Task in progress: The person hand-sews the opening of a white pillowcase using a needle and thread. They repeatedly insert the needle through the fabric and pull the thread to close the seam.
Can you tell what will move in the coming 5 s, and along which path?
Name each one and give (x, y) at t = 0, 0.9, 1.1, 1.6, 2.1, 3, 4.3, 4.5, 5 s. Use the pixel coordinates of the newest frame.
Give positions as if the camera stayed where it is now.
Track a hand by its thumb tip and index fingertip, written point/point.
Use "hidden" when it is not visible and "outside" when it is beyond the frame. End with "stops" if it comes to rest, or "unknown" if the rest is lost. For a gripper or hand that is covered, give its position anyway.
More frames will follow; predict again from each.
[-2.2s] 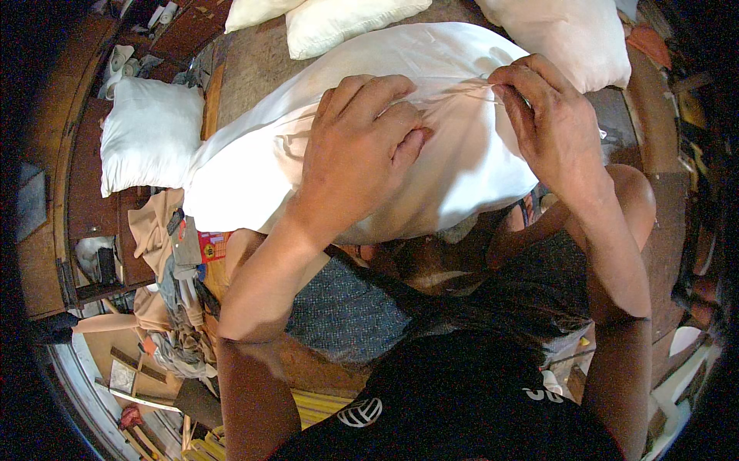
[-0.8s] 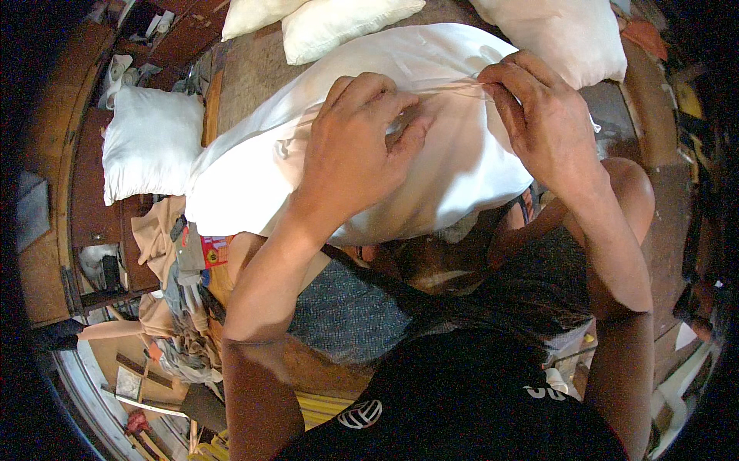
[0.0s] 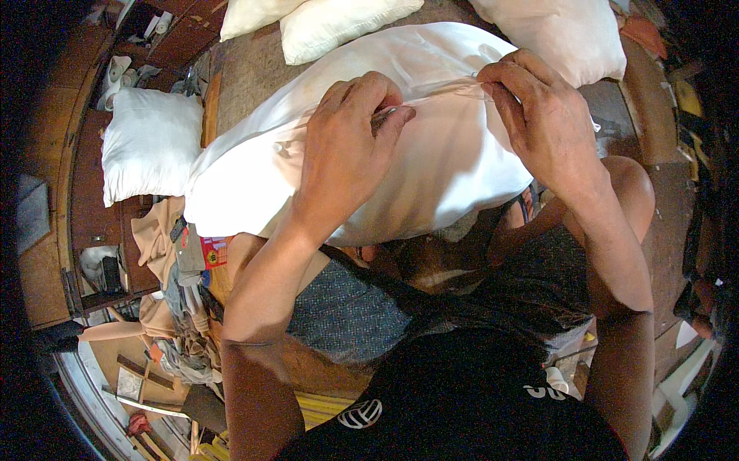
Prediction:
sewing needle with thread: hidden (476, 86) (460, 86) stops
left hand: (405, 113)/(396, 107) (389, 118)/(393, 106) (392, 119)/(391, 109) (393, 117)/(388, 110) (393, 118)/(390, 113) (412, 123)/(414, 109) (405, 122)/(409, 111) (413, 128)/(414, 117) (411, 127)/(409, 118)
right hand: (497, 88)/(491, 77) (476, 84)/(461, 77) (467, 82)/(454, 77) (465, 85)/(454, 78) (460, 93)/(451, 87) (466, 81)/(448, 87) (460, 85)/(446, 89) stops

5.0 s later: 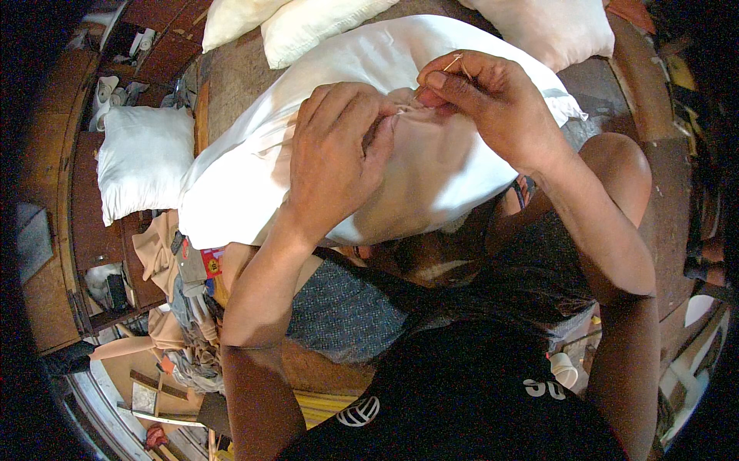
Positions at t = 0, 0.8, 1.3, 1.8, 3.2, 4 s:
sewing needle with thread: (433, 80) (426, 98) (422, 89) (421, 90) (420, 98) (419, 91)
left hand: (388, 121)/(384, 112) (392, 123)/(393, 113) (379, 120)/(380, 112) (380, 129)/(376, 120) (379, 134)/(377, 125) (381, 127)/(381, 122)
right hand: (433, 79)/(423, 83) (428, 90)/(415, 103) (421, 89)/(413, 98) (419, 91)/(414, 95) (425, 93)/(413, 99) (427, 80)/(412, 89)

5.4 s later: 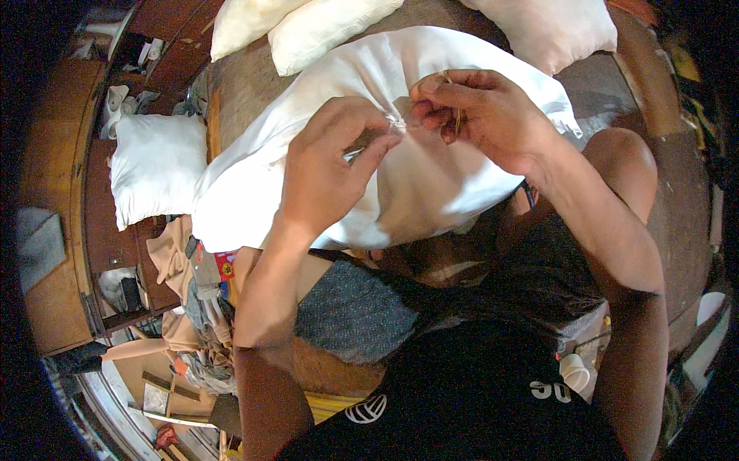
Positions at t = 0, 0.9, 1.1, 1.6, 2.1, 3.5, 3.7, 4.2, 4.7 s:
large white pillow with open seam: (385, 148) (378, 144) (371, 143) (374, 143) (342, 146) (363, 135) (365, 138) (369, 138) (380, 134)
sewing needle with thread: (416, 101) (313, 118) (292, 115) (191, 201) hidden hidden hidden hidden hidden
left hand: (388, 133)/(382, 124) (278, 132)/(280, 126) (248, 130)/(249, 127) (106, 190)/(114, 187) (122, 263)/(114, 238) (309, 158)/(302, 133) (288, 174)/(280, 155) (336, 166)/(325, 139) (380, 130)/(379, 119)
right hand: (427, 84)/(414, 102) (498, 79)/(493, 73) (497, 71)/(496, 67) (515, 66)/(516, 61) (518, 124)/(497, 100) (474, 97)/(456, 84) (470, 99)/(460, 88) (484, 81)/(479, 74) (485, 78)/(482, 72)

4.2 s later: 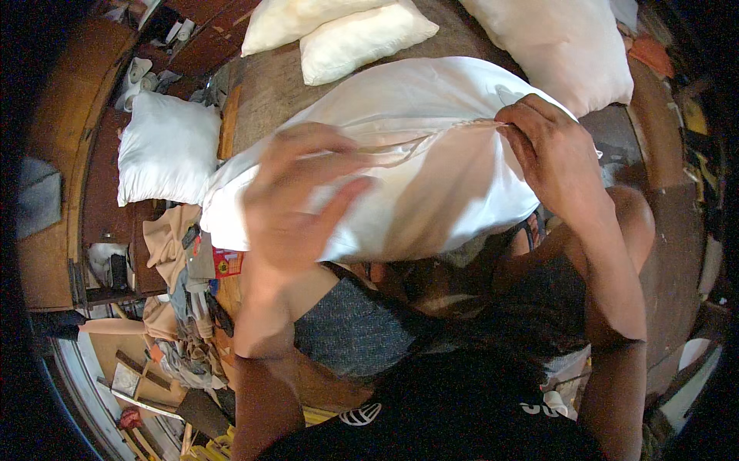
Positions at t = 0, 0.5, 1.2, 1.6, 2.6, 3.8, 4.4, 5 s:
large white pillow with open seam: (398, 164) (411, 162) stops
left hand: (369, 186)/(366, 159) (411, 158)/(412, 148) (403, 152)/(414, 136) (411, 144)/(411, 130) (422, 156)/(418, 144) (407, 140)/(407, 124) (402, 133)/(409, 119) (421, 147)/(416, 139)

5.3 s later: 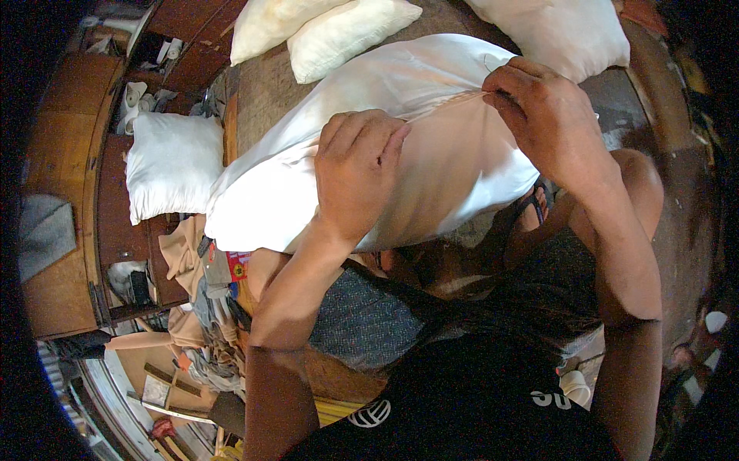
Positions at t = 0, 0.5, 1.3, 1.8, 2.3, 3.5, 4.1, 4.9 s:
sewing needle with thread: hidden hidden (480, 87) (455, 90) (455, 88) (439, 113) (432, 121) (439, 116)
left hand: (399, 131)/(396, 126) (401, 131)/(405, 119) (399, 136)/(400, 125) (389, 139)/(396, 127) (409, 138)/(408, 125) (396, 143)/(402, 131) (398, 146)/(404, 138) (406, 139)/(403, 131)
right hand: (497, 94)/(498, 89) (497, 97)/(498, 88) (484, 88)/(458, 87) (463, 84)/(446, 82) (469, 79)/(455, 79) (453, 111)/(445, 108) (446, 119)/(438, 114) (446, 105)/(437, 116)

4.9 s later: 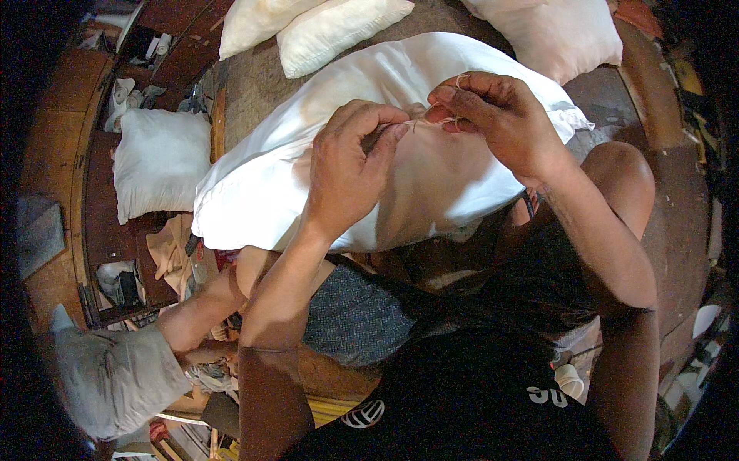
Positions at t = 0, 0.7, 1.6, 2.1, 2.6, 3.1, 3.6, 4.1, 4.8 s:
large white pillow with open seam: (387, 148) (388, 147) (390, 147) (388, 149) (383, 148) (380, 149) (380, 144) (379, 143) (369, 148)
sewing needle with thread: (434, 105) (433, 95) (438, 100) (424, 122) (408, 127) (386, 166) hidden hidden (424, 89)
left hand: (400, 128)/(397, 121) (392, 132)/(388, 126) (399, 131)/(401, 120) (400, 136)/(405, 127) (399, 135)/(400, 123) (395, 137)/(397, 127) (393, 122)/(390, 117) (372, 128)/(371, 115) (357, 131)/(360, 121)
right hand: (442, 94)/(431, 105) (442, 91)/(430, 97) (443, 86)/(431, 99) (431, 112)/(423, 125) (451, 111)/(446, 102) (409, 210)/(388, 191) (374, 310)/(352, 298) (413, 182)/(418, 175) (427, 87)/(418, 85)

